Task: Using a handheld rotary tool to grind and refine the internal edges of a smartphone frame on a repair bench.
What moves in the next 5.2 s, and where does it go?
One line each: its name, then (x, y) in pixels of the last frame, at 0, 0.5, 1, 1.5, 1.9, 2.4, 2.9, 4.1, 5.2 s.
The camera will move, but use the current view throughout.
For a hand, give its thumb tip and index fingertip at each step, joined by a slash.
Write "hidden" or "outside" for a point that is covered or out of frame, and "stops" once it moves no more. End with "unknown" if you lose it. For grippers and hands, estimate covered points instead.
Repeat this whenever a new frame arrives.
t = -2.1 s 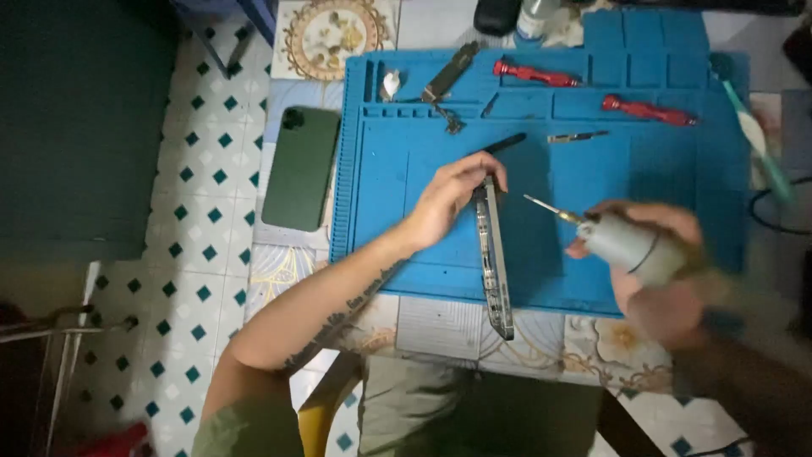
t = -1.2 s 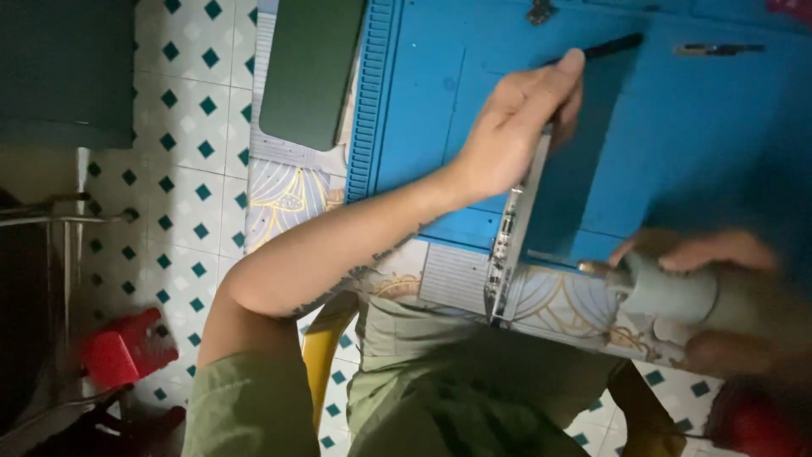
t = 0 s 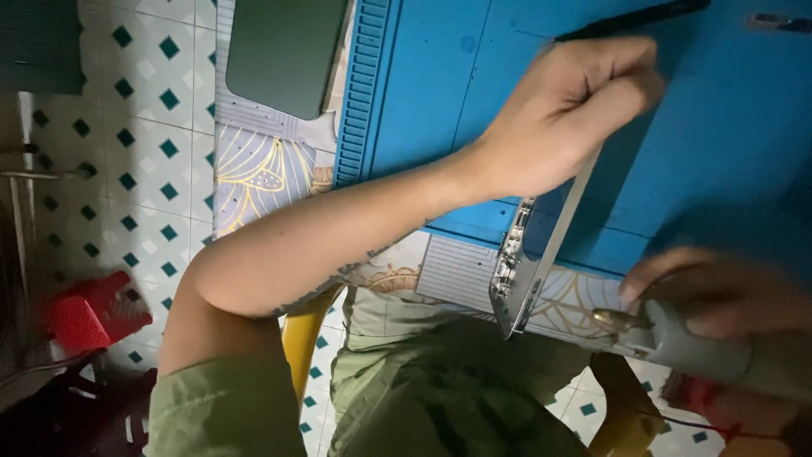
gray handheld rotary tool: (754, 359) (744, 352) (736, 342) (781, 351) (755, 334) (755, 337) (757, 338) (771, 359) (776, 365)
right hand: (684, 321)/(632, 294) (683, 320)/(625, 285) (751, 262)/(704, 237) (756, 346)/(693, 311) (686, 292)/(631, 262) (681, 295)/(632, 266) (684, 298)/(634, 260) (726, 339)/(681, 319) (738, 357)/(679, 322)

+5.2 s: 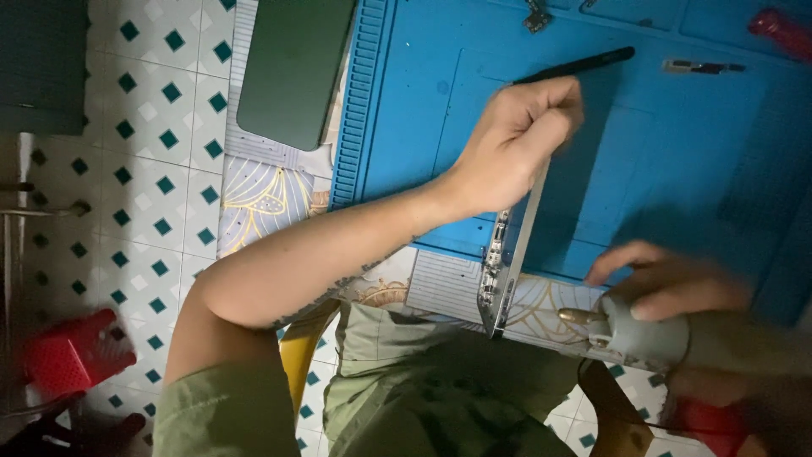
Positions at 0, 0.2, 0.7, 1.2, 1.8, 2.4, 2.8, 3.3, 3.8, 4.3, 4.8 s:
right hand: (677, 339)/(627, 313) (675, 338)/(628, 309) (637, 338)/(610, 322) (659, 360)/(633, 302) (673, 328)/(624, 302) (685, 338)/(628, 302) (634, 299)/(594, 280) (631, 308)/(595, 293) (664, 345)/(627, 312) (632, 307)/(592, 272) (653, 335)/(627, 310)

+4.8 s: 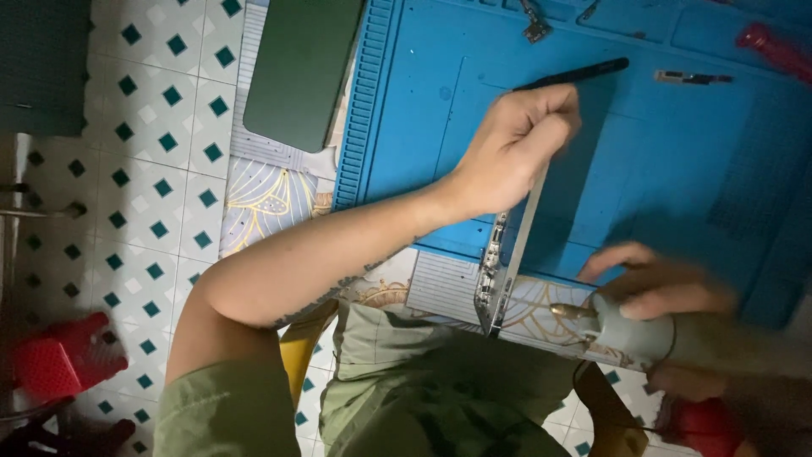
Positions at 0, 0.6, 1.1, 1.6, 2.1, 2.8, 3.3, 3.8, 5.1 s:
silver smartphone frame: (514, 227) (515, 228) (513, 229) (514, 231) (514, 228) (515, 229) (512, 228) (534, 203) (656, 321)
gray handheld rotary tool: (693, 340) (687, 347) (693, 347) (692, 348) (692, 345) (691, 349) (675, 347) (775, 263) (729, 276)
left hand: (564, 121)/(550, 150) (563, 120)/(551, 151) (568, 118)/(548, 150) (563, 120)/(550, 151) (564, 119)/(550, 148) (562, 120)/(549, 149) (561, 120)/(551, 149) (518, 52)/(518, 116) (630, 411)/(657, 280)
right hand: (649, 335)/(624, 310) (641, 337)/(620, 319) (666, 346)/(619, 315) (635, 330)/(616, 315) (668, 339)/(617, 319) (671, 348)/(616, 321) (627, 338)/(603, 326) (710, 273)/(771, 213) (667, 235)/(752, 198)

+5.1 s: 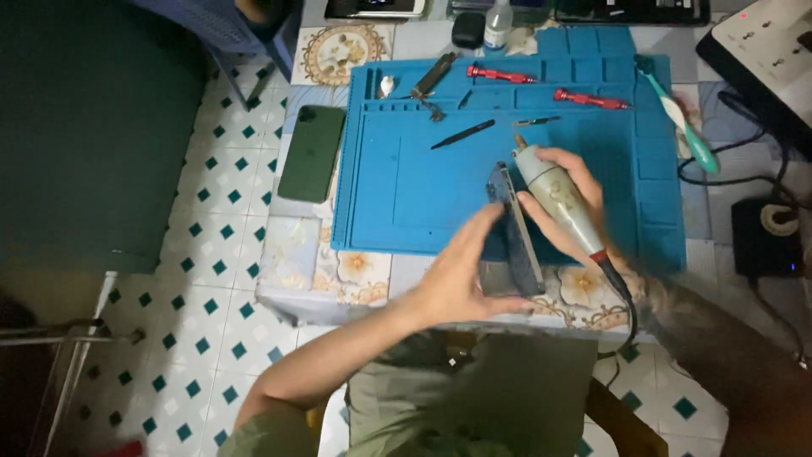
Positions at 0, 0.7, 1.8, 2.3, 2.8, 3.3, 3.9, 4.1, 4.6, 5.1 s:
silver smartphone frame: (516, 231) (509, 201) (495, 166) (489, 165) (495, 166) (489, 168) (487, 165) (485, 162) stops
gray handheld rotary tool: (561, 203) (612, 179) (594, 255) (579, 242) (587, 286) (576, 255) (569, 258) (565, 251) (550, 253) (561, 252)
left hand: (531, 307)/(505, 205) (479, 204)/(461, 201) (474, 197)/(461, 207) (470, 196)/(464, 194) (475, 197)/(485, 173) (466, 212)/(478, 173) (469, 208)/(480, 161) (467, 206)/(479, 157) stops
right hand: (521, 191)/(540, 152) (565, 174)/(610, 130) (564, 263)/(573, 220) (535, 253)/(556, 214) (558, 254)/(547, 239) (534, 279)/(544, 224) (527, 282)/(535, 225) (539, 241)/(533, 225) (518, 296)/(517, 225) (528, 275)/(536, 225)

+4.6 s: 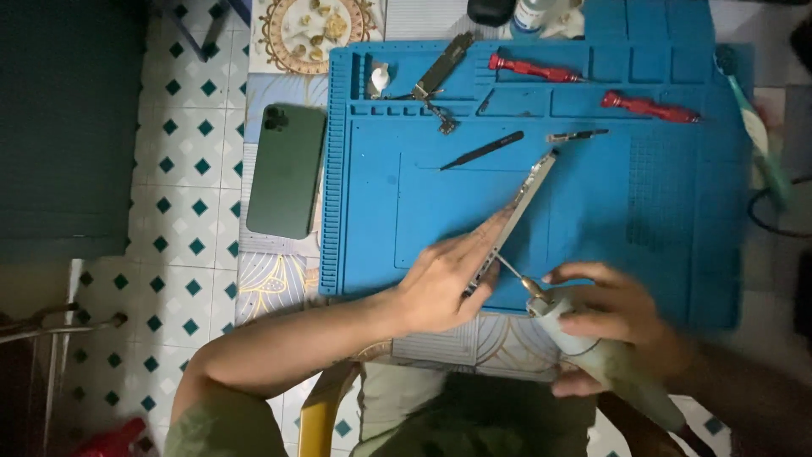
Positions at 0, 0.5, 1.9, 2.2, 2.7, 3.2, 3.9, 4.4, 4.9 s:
gray handheld rotary tool: (603, 358) (614, 352) (613, 353) (612, 364) (606, 369) (600, 353) (596, 363) (590, 375) (606, 368)
right hand: (555, 396)/(563, 323) (567, 367)/(585, 317) (550, 357)/(577, 323) (561, 392)/(570, 328) (565, 392)/(565, 347) (565, 350)/(551, 316) (554, 386)/(553, 341) (557, 396)/(553, 355) (564, 347)/(553, 325)

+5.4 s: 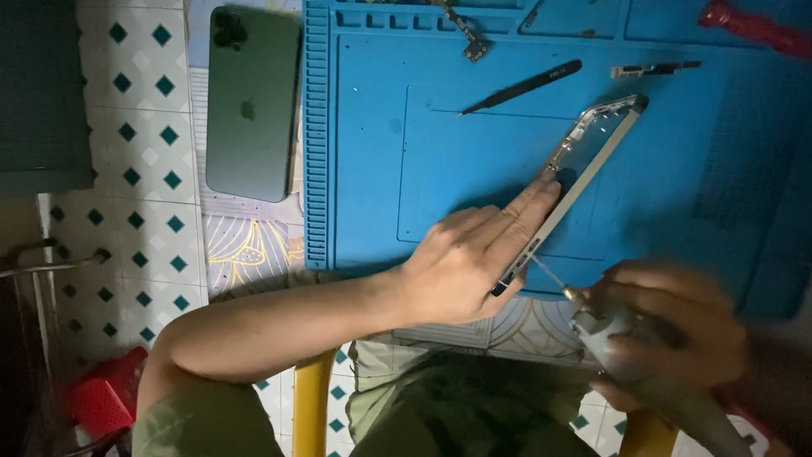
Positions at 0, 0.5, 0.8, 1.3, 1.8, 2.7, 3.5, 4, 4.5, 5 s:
gray handheld rotary tool: (653, 376) (658, 379) (654, 387) (647, 389) (634, 402) (640, 397) (638, 395) (642, 389) (641, 393) (642, 397)
left hand: (522, 260)/(546, 194) (526, 265)/(548, 194) (530, 268)/(545, 195) (530, 274)/(547, 194) (523, 262)/(548, 195) (529, 278)/(548, 196) (527, 271)/(546, 195) (532, 279)/(545, 193) (520, 263)/(546, 193) (525, 265)/(547, 195)
right hand: (598, 388)/(607, 345) (596, 392)/(607, 350) (593, 395)/(599, 360) (590, 405)/(600, 366) (588, 388)/(585, 376) (591, 413)/(590, 372) (580, 401)/(590, 367) (582, 400)/(594, 361) (583, 408)/(592, 364) (582, 407)/(591, 365)

